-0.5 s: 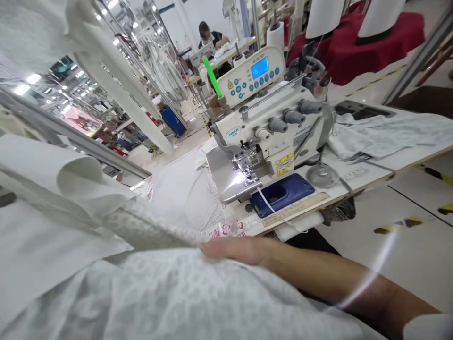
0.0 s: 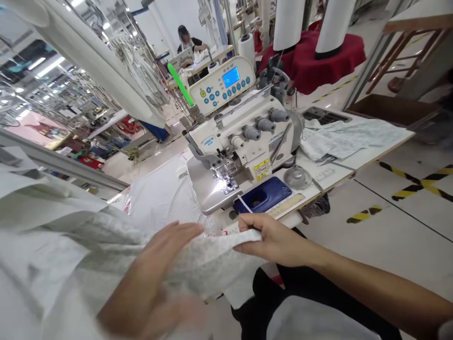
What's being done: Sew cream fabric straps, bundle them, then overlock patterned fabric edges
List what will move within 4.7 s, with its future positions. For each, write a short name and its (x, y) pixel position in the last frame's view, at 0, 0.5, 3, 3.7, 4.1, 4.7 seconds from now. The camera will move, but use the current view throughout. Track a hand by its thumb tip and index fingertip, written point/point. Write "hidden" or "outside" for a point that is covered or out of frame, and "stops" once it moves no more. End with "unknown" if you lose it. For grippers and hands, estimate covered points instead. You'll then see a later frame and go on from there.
cream and pale leopard-patterned fabric: (134, 264) (179, 230) (154, 245) (186, 222) (184, 221) (180, 228)
left hand: (201, 251)/(197, 225) (215, 181)/(212, 187) (204, 280)/(206, 250) (227, 201)/(239, 200) (224, 188)/(220, 194) (222, 196)/(225, 191)
right hand: (238, 249)/(253, 242) (245, 178)/(246, 178) (215, 252)/(231, 253) (250, 214)/(241, 211) (244, 223)/(252, 230) (243, 219)/(243, 221)

